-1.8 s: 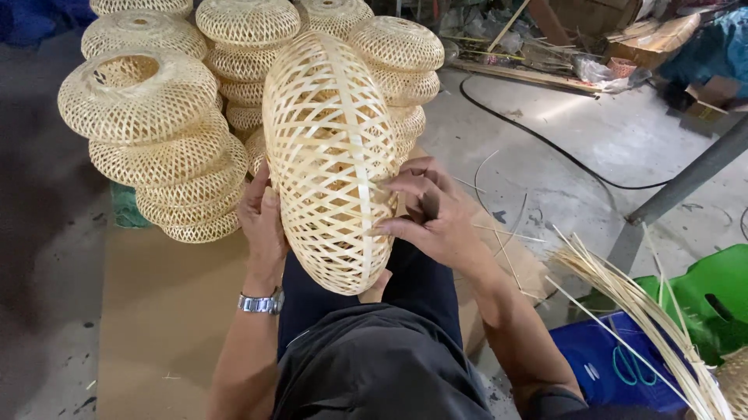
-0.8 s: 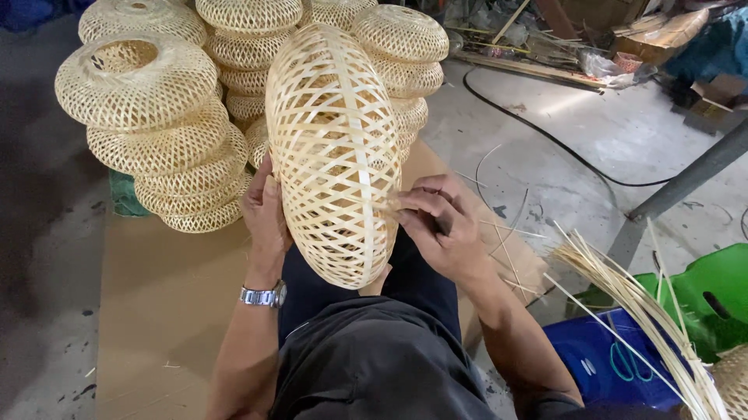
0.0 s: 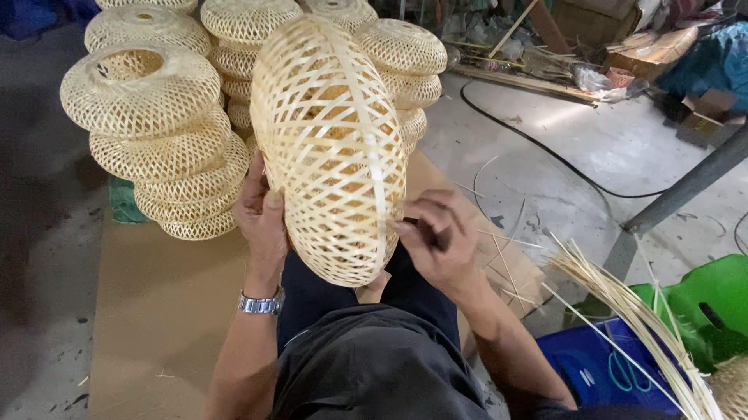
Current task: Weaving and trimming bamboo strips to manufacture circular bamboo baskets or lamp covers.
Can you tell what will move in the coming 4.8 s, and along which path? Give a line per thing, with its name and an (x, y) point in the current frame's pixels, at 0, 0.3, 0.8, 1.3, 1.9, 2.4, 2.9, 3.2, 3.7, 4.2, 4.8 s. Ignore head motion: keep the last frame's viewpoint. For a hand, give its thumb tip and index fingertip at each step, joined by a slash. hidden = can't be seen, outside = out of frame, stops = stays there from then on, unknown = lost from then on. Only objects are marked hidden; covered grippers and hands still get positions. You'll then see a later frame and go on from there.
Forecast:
woven bamboo lamp cover: (330, 149) (327, 130) (325, 122) (328, 121) (336, 135) (338, 139) (331, 147) (332, 150) (331, 147) (330, 145) (324, 143)
knife with wooden handle: (430, 236) (428, 219) (432, 233) (440, 224) (428, 229) (423, 230) (445, 223) (432, 227) (433, 221) (434, 219) (438, 235)
left hand: (279, 189)/(261, 153) (259, 146)/(288, 128) (276, 160)/(268, 122) (281, 150)/(260, 123) (281, 152)/(269, 131) (286, 154)/(271, 134) (270, 160)/(274, 138) (272, 164)/(279, 144) (276, 165)/(272, 142) (279, 172)/(264, 147) (272, 175)/(261, 147)
right hand: (396, 225)/(409, 206) (392, 226)/(405, 178) (413, 214)/(410, 180) (400, 225)/(419, 181) (384, 229)/(392, 201) (380, 235)/(388, 207) (397, 223)/(411, 193) (382, 238)/(392, 200) (381, 224)/(400, 190) (384, 220)/(403, 197) (393, 229)/(408, 201)

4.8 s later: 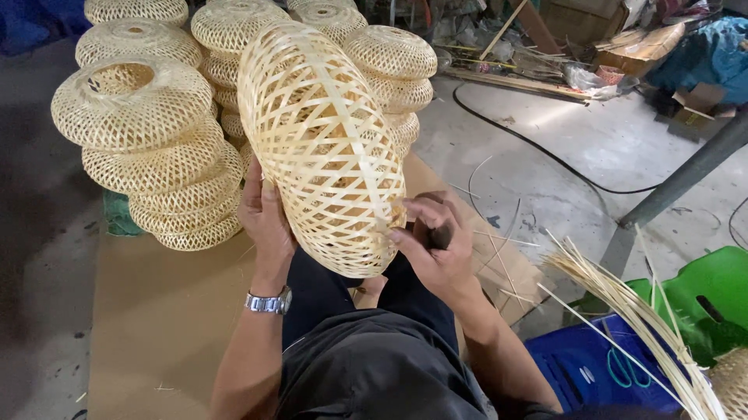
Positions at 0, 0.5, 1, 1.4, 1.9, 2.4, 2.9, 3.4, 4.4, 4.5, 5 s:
woven bamboo lamp cover: (323, 147) (321, 148) (320, 147) (319, 132) (325, 123) (321, 113) (316, 124) (301, 116) (310, 175) (300, 170) (289, 167)
knife with wooden handle: (436, 236) (413, 236) (418, 242) (426, 240) (420, 232) (415, 239) (416, 265) (413, 257) (440, 234) (442, 233) (449, 215)
left hand: (272, 179)/(260, 152) (280, 182)/(254, 157) (282, 184)/(253, 160) (249, 156)/(272, 130) (260, 137)/(283, 124) (264, 132)/(285, 121) (315, 163)/(256, 129) (340, 190)/(260, 131) (243, 162)/(255, 131) (245, 191)/(254, 161) (253, 203)/(259, 170)
right hand: (392, 231)/(406, 203) (367, 234)/(374, 218) (373, 230)/(388, 207) (387, 235)/(405, 192) (397, 211)/(412, 175) (383, 231)/(398, 188) (411, 230)/(400, 227) (409, 228)/(395, 228) (415, 231)/(453, 181) (413, 230)/(450, 177) (428, 195)/(434, 166)

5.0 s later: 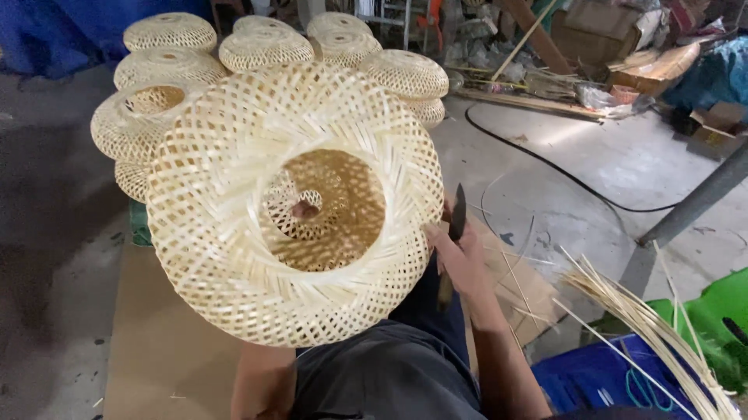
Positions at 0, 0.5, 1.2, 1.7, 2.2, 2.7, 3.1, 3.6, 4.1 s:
woven bamboo lamp cover: (296, 204) (289, 233) (273, 143) (293, 146) (302, 163) (308, 187) (315, 205) (311, 211) (321, 220)
knife with wooden handle: (451, 245) (449, 264) (451, 236) (428, 199) (418, 183) (421, 193) (407, 190) (400, 189) (413, 193)
left hand: (262, 240)/(267, 208) (284, 207)/(281, 163) (344, 240)/(314, 180) (357, 255)/(357, 201) (356, 254)/(376, 222) (346, 270)/(370, 243) (341, 292)/(372, 265) (337, 296)/(374, 274) (343, 289)/(382, 273)
right hand: (429, 227)/(433, 198) (432, 242)/(434, 215) (431, 216)/(425, 214) (389, 199)/(425, 150) (371, 192)/(395, 133) (387, 198)/(388, 170) (380, 218)/(364, 183) (376, 226)/(356, 186) (379, 227)/(365, 189)

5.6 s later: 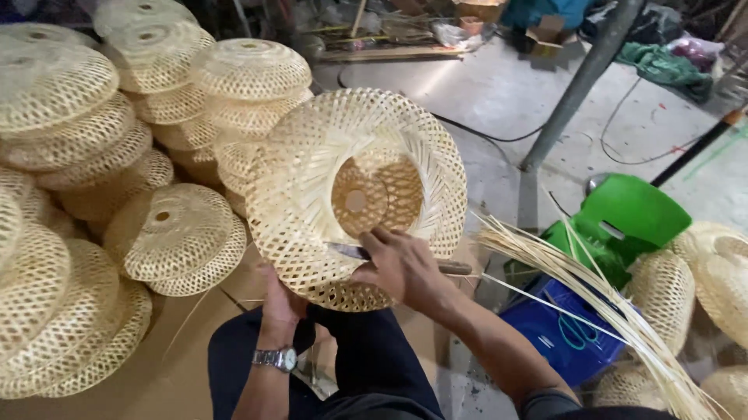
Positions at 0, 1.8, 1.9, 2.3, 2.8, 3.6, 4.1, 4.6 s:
woven bamboo lamp cover: (356, 198) outside outside outside hidden hidden hidden hidden
knife with wooden handle: (395, 259) hidden hidden (394, 247) (379, 267) (387, 281) (374, 285) (324, 208)
woven bamboo lamp cover: (6, 228) (6, 228) (6, 228) (6, 228) (6, 228) outside outside (193, 198)
right hand: (347, 287)/(357, 241) (649, 233)/(649, 229) (533, 228)/(533, 216) (379, 229)/(367, 241) (362, 258)/(355, 265) (376, 277)/(366, 291) (354, 279)/(348, 289) (300, 209)/(287, 186)

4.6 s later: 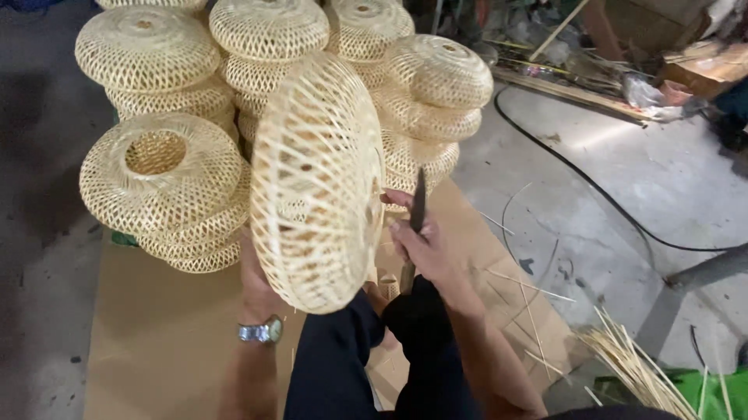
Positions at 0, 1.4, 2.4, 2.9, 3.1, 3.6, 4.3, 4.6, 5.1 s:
knife with wooden handle: (414, 230) (420, 250) (421, 264) (422, 271) (424, 268) (436, 260) (401, 288) (392, 293) (401, 292)
woven bamboo lamp cover: (317, 183) (369, 216) (352, 261) (358, 267) (361, 261) (342, 242) (263, 245) (249, 244) (274, 256)
left hand: (280, 244)/(279, 210) (336, 231)/(335, 209) (319, 215)/(334, 194) (326, 223)/(336, 209) (326, 223)/(328, 206) (301, 203)/(308, 192) (253, 225)/(210, 208) (249, 230)/(191, 218) (252, 231)/(219, 209)
right hand: (393, 222)/(389, 197) (411, 234)/(404, 201) (410, 232)/(397, 217) (413, 265)/(421, 220) (410, 265)/(424, 221) (417, 243)/(411, 229) (394, 300)/(397, 271) (374, 302)/(387, 244) (382, 293)/(366, 264)

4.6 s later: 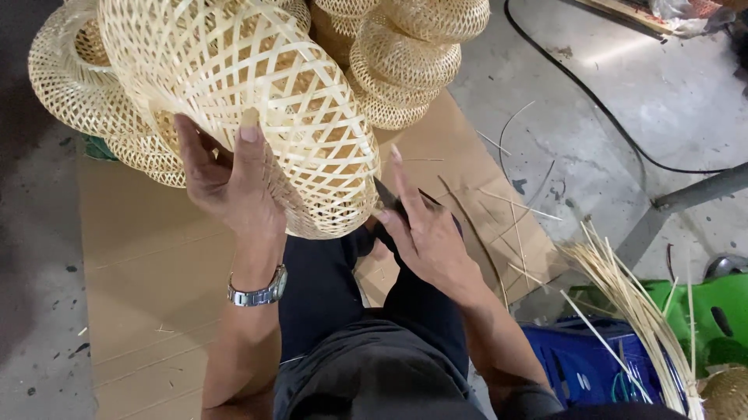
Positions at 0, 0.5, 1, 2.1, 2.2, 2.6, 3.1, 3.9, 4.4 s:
knife with wooden handle: (400, 208) (409, 207) (446, 197) (398, 228) (392, 231) (420, 227) (429, 219) (408, 225) (413, 229)
woven bamboo lamp cover: (243, 105) (273, 125) (304, 135) (328, 146) (329, 145) (330, 150) (297, 108) (287, 91) (301, 106)
left hand: (247, 126)/(182, 112) (249, 128)/(213, 104) (255, 123)/(254, 101) (274, 110)/(278, 100) (276, 112)/(279, 98) (286, 113)/(277, 102) (296, 123)/(246, 89) (303, 142)/(246, 100) (252, 123)/(242, 91)
right hand: (380, 216)/(398, 155) (388, 209)/(374, 173) (425, 181)/(419, 147) (384, 241)/(378, 187) (379, 241)/(365, 189) (388, 230)/(369, 197) (404, 196)/(414, 167) (379, 206)/(386, 157) (383, 210)/(393, 171)

